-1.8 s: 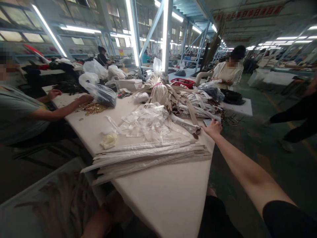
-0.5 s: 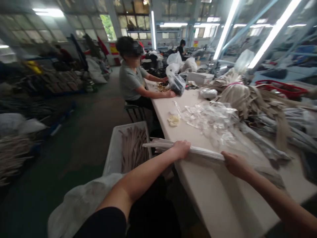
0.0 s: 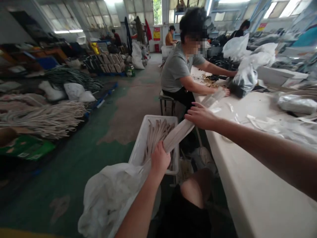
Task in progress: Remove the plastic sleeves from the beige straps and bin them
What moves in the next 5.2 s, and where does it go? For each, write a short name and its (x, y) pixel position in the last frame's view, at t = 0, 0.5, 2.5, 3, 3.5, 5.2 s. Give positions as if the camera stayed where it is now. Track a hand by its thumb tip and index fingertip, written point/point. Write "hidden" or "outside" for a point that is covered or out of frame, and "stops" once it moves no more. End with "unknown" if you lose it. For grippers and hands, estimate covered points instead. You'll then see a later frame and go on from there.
bundle of sleeved beige straps: (177, 134) (158, 137) (164, 137) stops
bunch of clear plastic sleeves: hidden hidden (133, 182) (174, 155) (300, 153) (302, 177)
left hand: (166, 151)/(164, 143) (161, 147)/(155, 142) unknown
right hand: (192, 121)/(187, 121) (164, 142)/(161, 138) (123, 197)/(123, 187) (216, 156)/(211, 149) outside outside

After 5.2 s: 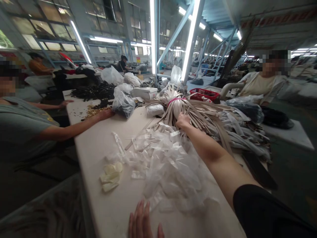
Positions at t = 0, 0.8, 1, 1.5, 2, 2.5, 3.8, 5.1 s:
beige strap: hidden (198, 137) (197, 129) outside outside outside outside outside
clear plastic sleeve: hidden hidden hidden hidden hidden outside outside (173, 225)
left hand: (154, 220)/(148, 204) (156, 229)/(151, 209) (154, 237)/(154, 217) outside outside outside outside (110, 228)/(114, 215)
right hand: (179, 122)/(183, 114) (194, 132)/(195, 130) (201, 132)/(200, 127) outside outside outside outside outside

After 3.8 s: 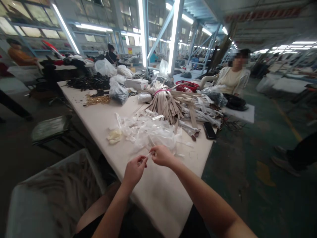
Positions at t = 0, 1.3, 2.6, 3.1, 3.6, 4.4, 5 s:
beige strap: (154, 153) (179, 145) (176, 161) (180, 164) (174, 161) (171, 158) (166, 160)
clear plastic sleeve: (148, 156) (148, 143) (157, 152) (161, 154) (159, 151) (152, 148) (150, 147)
left hand: (149, 158)/(149, 161) (117, 145)/(118, 143) unknown
right hand: (154, 156)/(151, 155) (177, 145)/(176, 148) (173, 158)/(172, 160) (173, 158)/(172, 161) (170, 157)/(169, 159) (172, 159)/(179, 151) (164, 165)/(162, 167)

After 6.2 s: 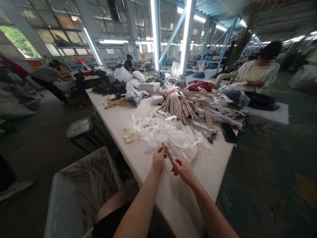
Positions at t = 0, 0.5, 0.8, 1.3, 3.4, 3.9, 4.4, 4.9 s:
beige strap: (171, 159) (171, 154) (174, 158) (173, 157) (184, 164) stops
clear plastic sleeve: (160, 143) (161, 140) (163, 143) (159, 141) (157, 149) (151, 157) (149, 156) (146, 153)
left hand: (168, 147)/(169, 150) (168, 146)/(170, 148) (171, 149)/(171, 151) (170, 149)/(171, 153) (179, 154)/(186, 162) (179, 159)/(188, 160) (178, 158)/(186, 160) (172, 154)/(179, 153)
right hand: (173, 159)/(171, 164) (174, 161)/(172, 165) (174, 160)/(172, 164) (177, 160)/(175, 165) (186, 164)/(185, 171) (185, 169)/(188, 176) (184, 166)/(186, 174) (188, 165)/(189, 172)

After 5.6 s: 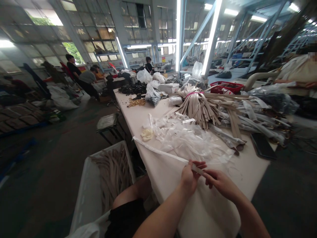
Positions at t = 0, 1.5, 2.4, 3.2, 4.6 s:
beige strap: (198, 170) (195, 163) (197, 161) (202, 175) (202, 175)
clear plastic sleeve: (166, 155) (183, 159) (188, 159) (194, 172) (194, 172)
beige strap: hidden hidden (207, 115) (219, 165) (223, 174)
left hand: (190, 160)/(198, 164) (181, 167)/(184, 161) (185, 167)/(188, 167) (190, 158)/(195, 153) (173, 131)/(174, 129)
right hand: (204, 175)/(205, 182) (232, 163)/(234, 165) (207, 111)/(206, 112) (215, 164)/(212, 162) (208, 167)/(206, 169)

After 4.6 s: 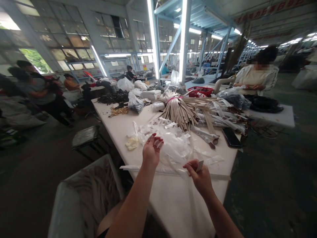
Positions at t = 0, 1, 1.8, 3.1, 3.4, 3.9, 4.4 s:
beige strap: (199, 169) (202, 162) (189, 163) (175, 165) (174, 165) (175, 167) (176, 168)
clear plastic sleeve: (171, 155) (162, 167) (179, 175) (169, 189) (169, 190) (171, 191) (172, 193)
left hand: (154, 137)/(154, 135) (140, 144)/(137, 143) (181, 163)/(183, 163) (170, 158)/(170, 162) (172, 159)/(171, 164) (173, 163)/(172, 160) (175, 164)/(175, 168)
right hand: (187, 165)/(187, 167) (191, 162)/(191, 167) (180, 161)/(179, 165) (176, 166)/(174, 174) (175, 167)/(175, 175) stops

